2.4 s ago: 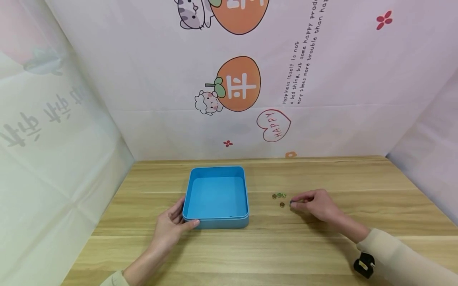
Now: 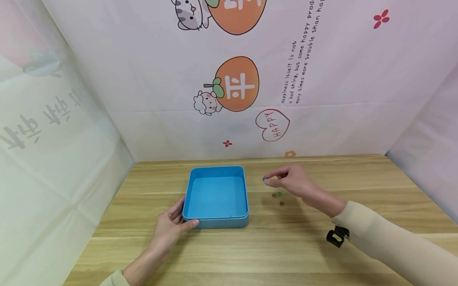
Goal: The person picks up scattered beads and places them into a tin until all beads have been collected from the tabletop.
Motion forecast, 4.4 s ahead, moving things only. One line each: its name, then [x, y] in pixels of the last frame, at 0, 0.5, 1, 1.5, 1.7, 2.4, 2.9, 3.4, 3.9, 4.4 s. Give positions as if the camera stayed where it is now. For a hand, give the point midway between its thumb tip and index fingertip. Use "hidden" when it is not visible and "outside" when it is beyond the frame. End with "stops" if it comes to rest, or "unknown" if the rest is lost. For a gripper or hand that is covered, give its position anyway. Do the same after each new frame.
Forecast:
dark blue glass bead: [265, 180] [253, 176] [243, 175] [231, 174] [227, 173] [214, 178] [211, 181] [210, 184] [212, 201] [212, 201]
right hand: [269, 181] [259, 178] [247, 175] [236, 175] [231, 174] [219, 179] [216, 181] [215, 184] [217, 181] [233, 188]

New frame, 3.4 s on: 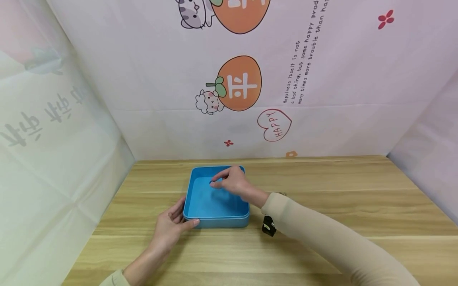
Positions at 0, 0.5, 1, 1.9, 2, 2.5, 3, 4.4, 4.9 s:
dark blue glass bead: [211, 184] [213, 201] [213, 201] hidden hidden hidden hidden hidden hidden
right hand: [216, 184] [218, 181] [234, 188] [273, 200] [277, 201] [290, 200] [294, 199] [289, 194] [290, 195]

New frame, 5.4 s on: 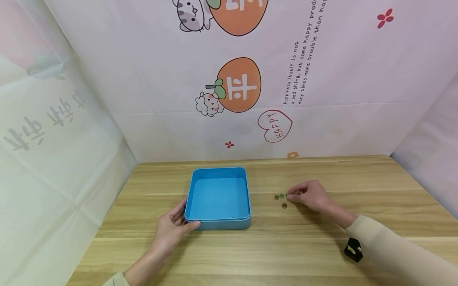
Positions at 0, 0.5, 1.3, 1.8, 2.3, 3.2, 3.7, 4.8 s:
yellow-green glass bead: [287, 195] [287, 191] [281, 181] [273, 175] [262, 171] [238, 173] [225, 177] [211, 183]
right hand: [293, 196] [292, 191] [285, 181] [277, 175] [268, 172] [245, 174] [232, 178] [219, 183]

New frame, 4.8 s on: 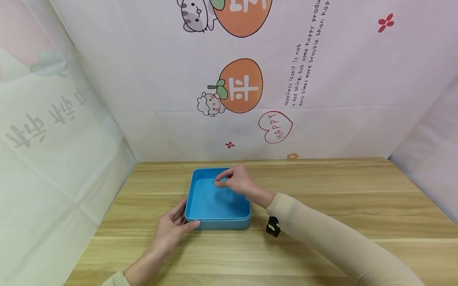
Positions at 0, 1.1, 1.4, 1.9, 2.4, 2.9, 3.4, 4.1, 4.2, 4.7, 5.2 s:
yellow-green glass bead: [215, 183] [228, 204] [228, 204] [228, 204] [228, 204] [228, 204] [228, 204] hidden hidden hidden hidden
amber glass bead: [284, 206] [284, 206] [284, 206] [284, 206] [284, 206] [284, 206] [284, 206] [282, 202] [281, 198] [275, 189] [267, 182]
right hand: [220, 183] [246, 189] [263, 192] [286, 197] [292, 202] [289, 206] [288, 207] [287, 201] [285, 200] [279, 191] [272, 184]

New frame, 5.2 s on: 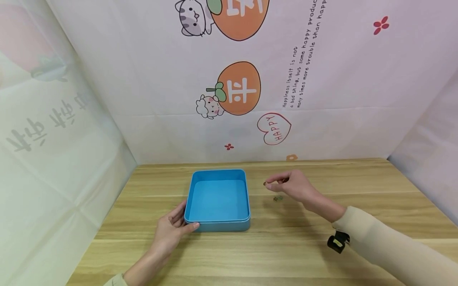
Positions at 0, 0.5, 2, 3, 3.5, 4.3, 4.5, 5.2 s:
amber glass bead: [266, 184] [254, 178] [217, 178] [210, 183] [216, 208] stops
right hand: [271, 186] [260, 180] [223, 179] [218, 184] [220, 183] [253, 181] [264, 182] [285, 191]

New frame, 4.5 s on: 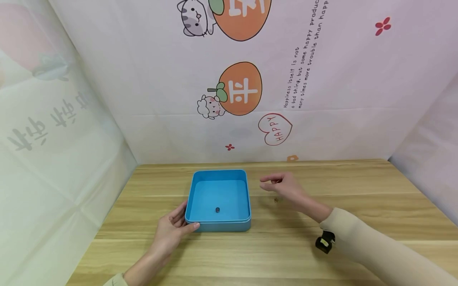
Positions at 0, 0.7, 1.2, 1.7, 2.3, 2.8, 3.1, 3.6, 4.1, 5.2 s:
pale green glass bead: [281, 199] [281, 199] [282, 198] [281, 198] [281, 197] [281, 197] [280, 194] [280, 188] [275, 182] [253, 173]
right hand: [265, 183] [286, 191] [286, 196] [287, 197] [287, 198] [287, 197] [286, 196] [284, 190] [279, 183] [258, 174]

